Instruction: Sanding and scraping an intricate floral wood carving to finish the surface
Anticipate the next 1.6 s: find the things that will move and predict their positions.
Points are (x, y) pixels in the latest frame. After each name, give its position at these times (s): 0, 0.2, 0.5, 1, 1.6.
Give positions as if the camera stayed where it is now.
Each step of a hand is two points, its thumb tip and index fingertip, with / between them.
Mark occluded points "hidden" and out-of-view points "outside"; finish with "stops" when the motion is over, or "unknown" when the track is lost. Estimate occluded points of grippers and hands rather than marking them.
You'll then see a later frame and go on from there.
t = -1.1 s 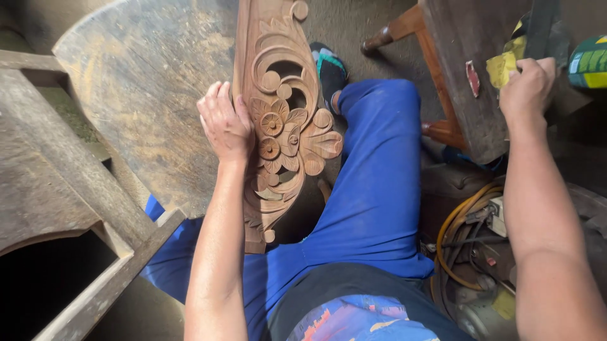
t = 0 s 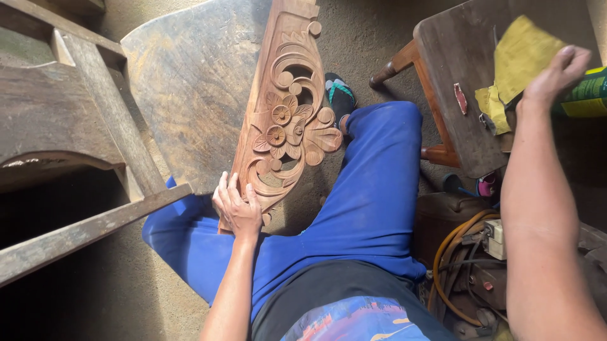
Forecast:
yellow and dark gray sandpaper sheet: (525, 57) (559, 55) (590, 119) (356, 186) (332, 179)
left hand: (248, 185)/(234, 174) (247, 186)/(234, 175) (251, 184)/(237, 173) (350, 199)/(339, 184) (302, 170)/(315, 160)
right hand: (570, 51)/(565, 59) outside/(604, 34) outside/(599, 72) (377, 149)/(382, 147) (331, 175)/(335, 175)

